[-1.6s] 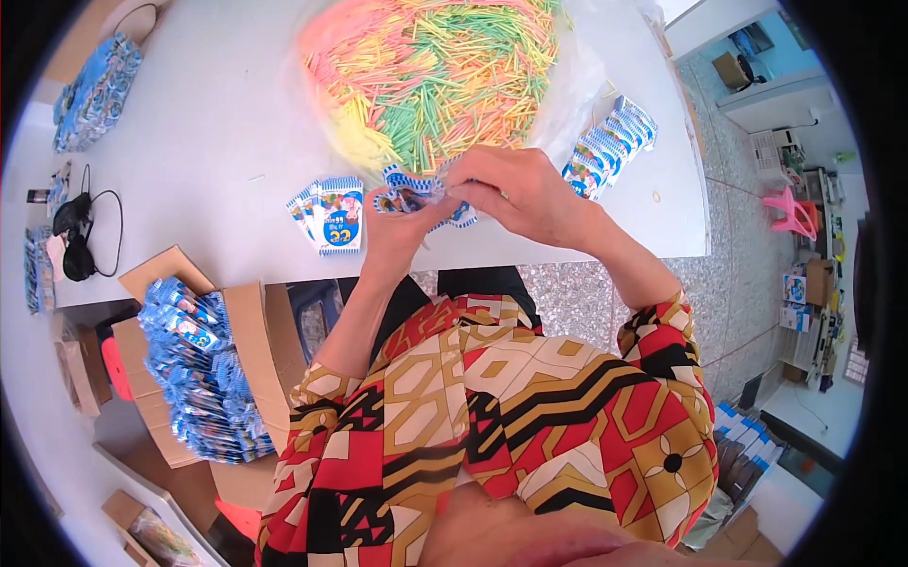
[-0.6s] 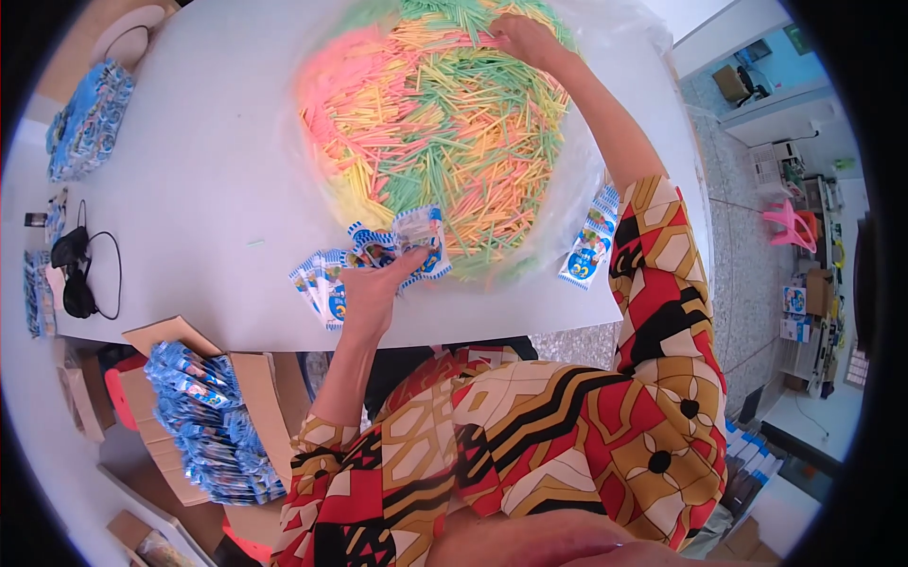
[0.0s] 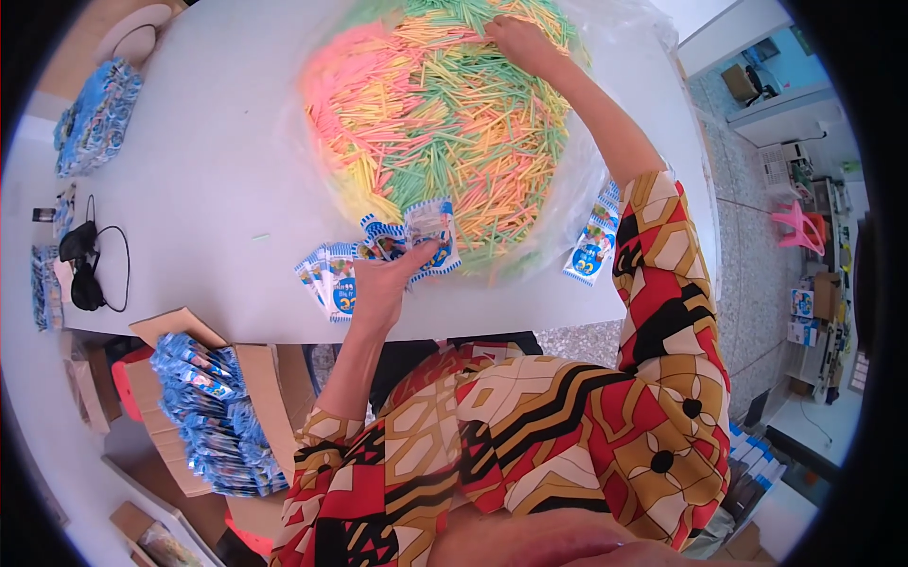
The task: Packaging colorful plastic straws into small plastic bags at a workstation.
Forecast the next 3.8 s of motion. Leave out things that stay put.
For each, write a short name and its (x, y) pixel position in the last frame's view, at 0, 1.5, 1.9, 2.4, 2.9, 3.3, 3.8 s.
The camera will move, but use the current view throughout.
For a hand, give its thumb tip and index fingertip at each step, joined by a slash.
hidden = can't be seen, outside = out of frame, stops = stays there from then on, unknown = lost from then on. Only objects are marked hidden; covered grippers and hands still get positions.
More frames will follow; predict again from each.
stack of blue-and-white plastic bags: (383, 241) (399, 231) (401, 231) (400, 224) (400, 221) (402, 219) (400, 213)
small blue-and-white plastic bag: (431, 235) (445, 227) (443, 227) (438, 226) (444, 220) stops
bunch of pink straws: hidden (487, 155) (489, 151) (455, 170) (458, 155) (447, 161) (441, 173)
left hand: (430, 246)/(426, 230) (442, 238)/(432, 229) (438, 234)/(429, 232) (440, 227)/(433, 224) (445, 222)/(435, 212) (447, 222)/(435, 209) (445, 217)/(434, 202)
right hand: (493, 38)/(490, 32) (480, 161)/(480, 165) (478, 163)/(485, 166) (450, 183)/(454, 177) (445, 180)/(449, 180) (459, 195)/(446, 186) (441, 146)/(424, 157)

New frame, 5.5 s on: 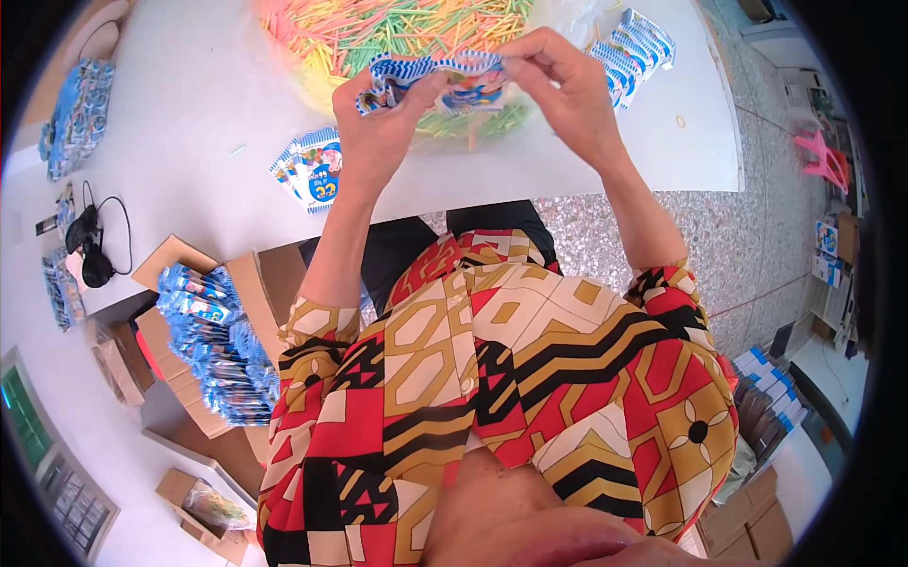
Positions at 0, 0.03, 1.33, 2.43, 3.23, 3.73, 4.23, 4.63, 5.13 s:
stack of blue-and-white plastic bags: (393, 81) (391, 82) (379, 107) (367, 115) (356, 128) (338, 125) (329, 125) (333, 126) (337, 125)
small blue-and-white plastic bag: (472, 81) (469, 86) hidden hidden (538, 146) stops
small blue-and-white plastic bag: hidden hidden (441, 129) (417, 113) (404, 111) (386, 107) (375, 102) (379, 104) (385, 103)
left hand: (436, 79)/(430, 78) (435, 77)/(429, 77) (451, 110)/(442, 95) (436, 120)/(420, 95) (414, 127)/(399, 108) (394, 118)/(377, 96) (385, 114)/(371, 95) (386, 116)/(373, 96) (394, 112)/(379, 93)
right hand: (513, 61)/(506, 54) (511, 64)/(505, 57) (462, 94)/(457, 89) (446, 98)/(426, 68) (428, 65)/(416, 57) outside outside outside outside

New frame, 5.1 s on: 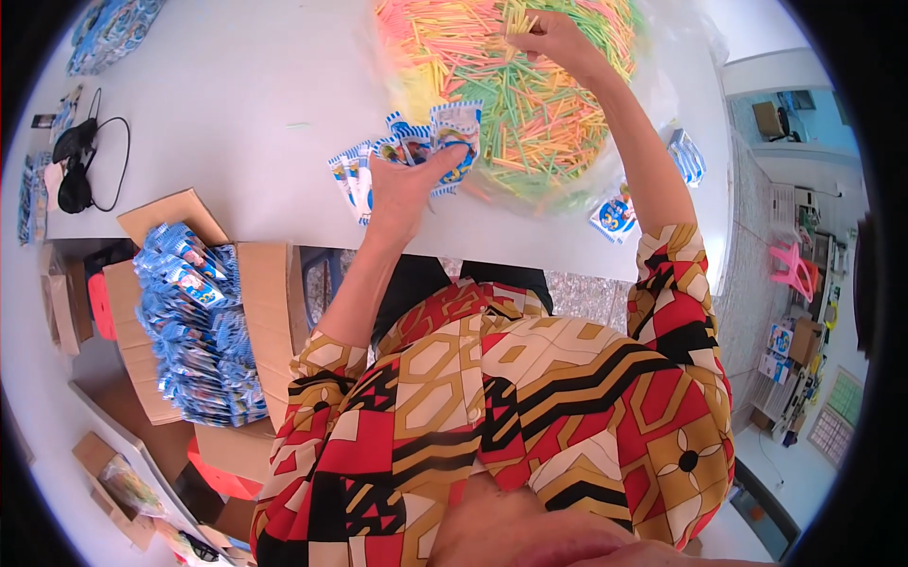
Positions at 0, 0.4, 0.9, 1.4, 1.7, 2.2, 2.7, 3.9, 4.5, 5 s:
stack of blue-and-white plastic bags: (404, 145) (415, 137) (426, 138) (420, 134) (422, 132) (426, 138) (443, 139) (439, 141) (462, 156) (525, 177)
small blue-and-white plastic bag: (454, 142) (468, 141) (473, 157) (472, 165) (472, 172) (477, 152) (492, 156) (492, 157) (554, 178) (573, 196)
bunch of yellow straws: (518, 26) (546, 44) (515, 114) (520, 124) (525, 147) (540, 85) (533, 97) (495, 121) (566, 145) hidden
left hand: (462, 152)/(449, 131) (471, 149)/(458, 131) (481, 152)/(467, 135) (479, 150)/(469, 132) (479, 150)/(471, 129) (490, 163)/(479, 133) (493, 162)/(480, 140) (497, 158)/(486, 127) (501, 164)/(498, 159) (549, 195)/(542, 186)
right hand: (507, 41)/(516, 44) (528, 56)/(528, 53) (497, 127)/(490, 115) (500, 135)/(491, 126) (521, 142)/(492, 141) (553, 114)/(545, 101) (521, 119)/(513, 106) (538, 86)/(493, 81) (586, 166)/(578, 151) (588, 192)/(580, 181)

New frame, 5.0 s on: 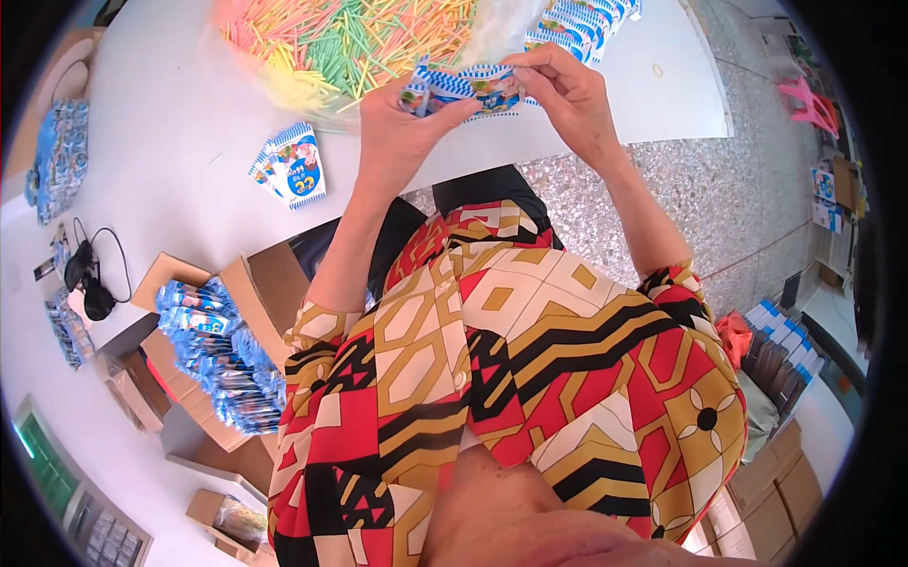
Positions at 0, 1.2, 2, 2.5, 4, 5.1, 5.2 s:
stack of blue-and-white plastic bags: (430, 91) (343, 99) (332, 119) (318, 132) (324, 140) (323, 123) (323, 123)
small blue-and-white plastic bag: (490, 89) (551, 193) stops
small blue-and-white plastic bag: hidden (405, 105) (395, 120) (376, 123) (369, 142) (365, 124) (377, 125)
left hand: (466, 99)/(457, 90) (403, 89)/(397, 74) (396, 115)/(387, 94) (368, 117)/(358, 97) (369, 137)/(354, 114) (359, 118)/(350, 116) (374, 123)/(362, 123)
right hand: (518, 75)/(504, 66) (422, 99)/(432, 103) (390, 87)/(390, 79) (372, 93)/(384, 89) (363, 107)/(355, 95) (365, 110)/(354, 112) (365, 109)/(357, 108)

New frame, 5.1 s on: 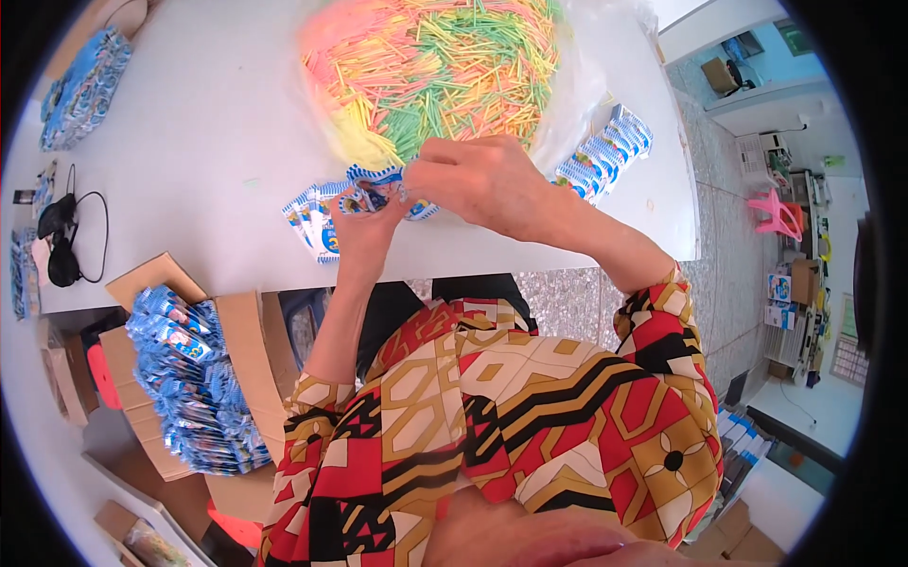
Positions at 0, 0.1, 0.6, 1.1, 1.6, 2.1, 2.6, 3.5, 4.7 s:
stack of blue-and-white plastic bags: (373, 191) (376, 191) (379, 179) (357, 182) (360, 182) (358, 189) (364, 178) (386, 178) (390, 193)
small blue-and-white plastic bag: (417, 203) (428, 206) (438, 187) (415, 173) (419, 174) (421, 180) (430, 176) (443, 178) (457, 186)
bunch of green straws: hidden hidden hidden hidden hidden outside (506, 58) (462, 144) (501, 121)
left hand: (407, 198)/(396, 194) (419, 205)/(408, 203) (431, 185)/(421, 169) (406, 185)/(392, 173) (407, 186)/(390, 179) (411, 196)/(399, 180) (420, 187)/(407, 176) (438, 190)/(423, 172) (428, 209)/(428, 189)
right hand: (431, 189)/(425, 187) (432, 188)/(427, 185) (444, 158)/(436, 150) outside outside outside (488, 65)/(490, 61) (480, 166)/(476, 157) (491, 111)/(489, 111)

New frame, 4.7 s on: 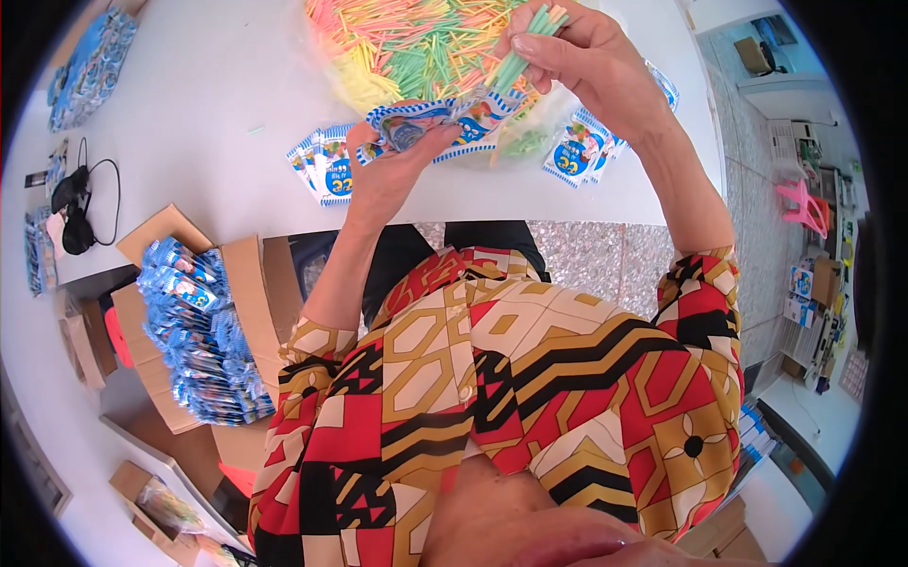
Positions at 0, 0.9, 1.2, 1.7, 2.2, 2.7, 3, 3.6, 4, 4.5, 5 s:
stack of blue-and-white plastic bags: (404, 128) (405, 124) (393, 110) (400, 119) (405, 116) (412, 129) (402, 128) (392, 132) (399, 133) (406, 139) (410, 146)
small blue-and-white plastic bag: (480, 122) (484, 123) (464, 109) (465, 100) (467, 105) (469, 107) (463, 104) (457, 100) (463, 103) (464, 105) (472, 111)
bunch of green straws: (526, 50) (535, 57) (555, 52) (519, 83) (512, 90) (514, 94) (511, 93) (507, 37) (510, 49) (499, 49) (514, 47)
left hand: (446, 145)/(447, 124) (447, 148)/(447, 130) (440, 120)/(423, 107) (439, 113)/(425, 113) (460, 127)/(446, 108) (454, 126)/(444, 119) (455, 127)/(445, 123) (458, 129)/(437, 127) (461, 132)/(437, 130) (461, 134)/(445, 134) (465, 138)/(451, 133)
right hand: (514, 37)/(512, 39) (569, 101)/(560, 83) (563, 74)/(557, 60) (497, 86)/(485, 60) (494, 98)/(487, 80) (491, 107)/(488, 88) (491, 108)/(486, 90) (495, 33)/(494, 18) (494, 49)/(490, 28) (493, 63)/(484, 45) (504, 33)/(505, 31)

